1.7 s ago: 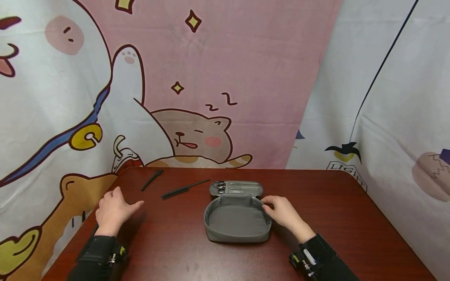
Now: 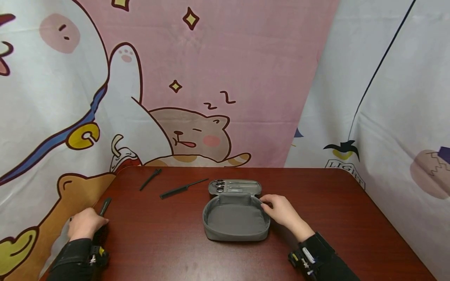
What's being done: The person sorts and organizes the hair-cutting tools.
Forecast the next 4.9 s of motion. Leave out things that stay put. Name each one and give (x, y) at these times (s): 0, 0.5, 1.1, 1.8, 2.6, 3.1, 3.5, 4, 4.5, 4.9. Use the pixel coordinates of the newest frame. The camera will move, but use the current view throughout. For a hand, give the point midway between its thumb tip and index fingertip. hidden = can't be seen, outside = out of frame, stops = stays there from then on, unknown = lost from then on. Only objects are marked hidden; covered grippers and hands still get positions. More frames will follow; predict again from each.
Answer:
wide black comb with handle: (102, 214) (100, 215) (100, 217) (104, 213) (130, 196) (155, 191) (174, 190) (194, 189) (216, 192) (222, 194)
left hand: (100, 223) (102, 225) (103, 225) (108, 220) (138, 203) (162, 195) (180, 194) (201, 195) (221, 200) (227, 202)

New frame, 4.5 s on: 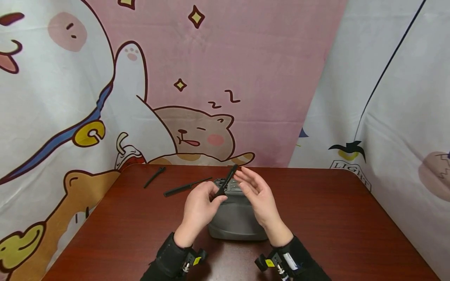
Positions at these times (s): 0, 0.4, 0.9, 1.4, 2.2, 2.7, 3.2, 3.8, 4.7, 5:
wide black comb with handle: (221, 191) (227, 193) (230, 193) (235, 193) (242, 191) (242, 199) (246, 207) (245, 213) (238, 218) (237, 219)
left hand: (225, 199) (231, 201) (234, 201) (231, 193) (214, 196) (212, 200) (213, 208) (212, 210) stops
right hand: (244, 176) (241, 177) (241, 178) (245, 173) (243, 175) (235, 187) (231, 197) (227, 206) (220, 212) (219, 215)

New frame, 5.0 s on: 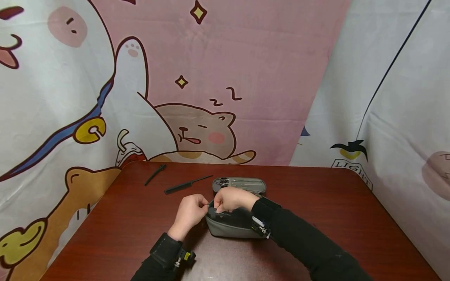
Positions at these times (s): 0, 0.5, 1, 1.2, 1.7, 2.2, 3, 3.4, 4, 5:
right hand: (220, 213) (220, 219) (220, 222) (220, 222) (220, 222) (217, 214) (236, 191) (253, 185) (266, 191) (268, 205)

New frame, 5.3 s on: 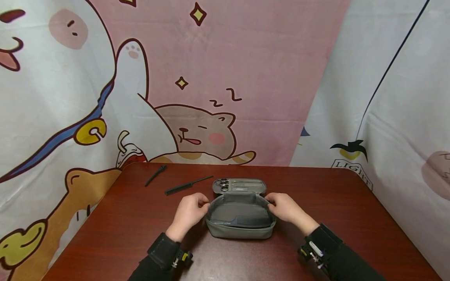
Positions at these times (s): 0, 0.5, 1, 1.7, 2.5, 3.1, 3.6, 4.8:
thin black tail comb: (188, 185) (188, 185) (188, 185) (188, 185) (196, 181) (193, 182) (193, 181) (196, 175)
left hand: (210, 205) (205, 189) (201, 176) (199, 170) (192, 180) (189, 186) (189, 187) (195, 181)

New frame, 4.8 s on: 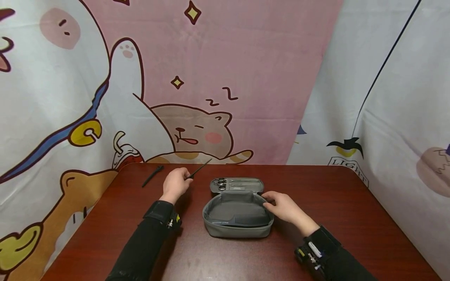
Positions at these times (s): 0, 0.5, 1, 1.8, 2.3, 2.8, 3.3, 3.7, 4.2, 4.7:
thin black tail comb: (191, 176) (196, 175) (208, 175) (232, 180) (237, 180) (238, 180) (247, 176) (254, 173) stops
left hand: (192, 181) (202, 177) (215, 175) (231, 181) (234, 182) (236, 182) (234, 180) (224, 179) (212, 185) (212, 194)
right hand: (265, 202) (266, 182) (262, 172) (254, 168) (253, 169) (253, 169) (262, 165) (265, 163) (267, 163) (258, 166)

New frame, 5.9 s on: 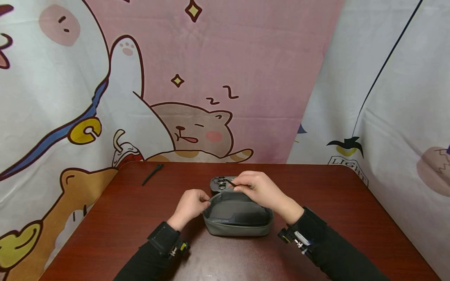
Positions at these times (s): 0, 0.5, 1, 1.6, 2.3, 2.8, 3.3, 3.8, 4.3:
thin black tail comb: (235, 186) (231, 200) (229, 204) (227, 207) (226, 209) (227, 213) (236, 215) stops
right hand: (234, 190) (229, 203) (226, 207) (225, 210) (223, 212) (222, 213) (218, 210) (225, 202) (244, 194)

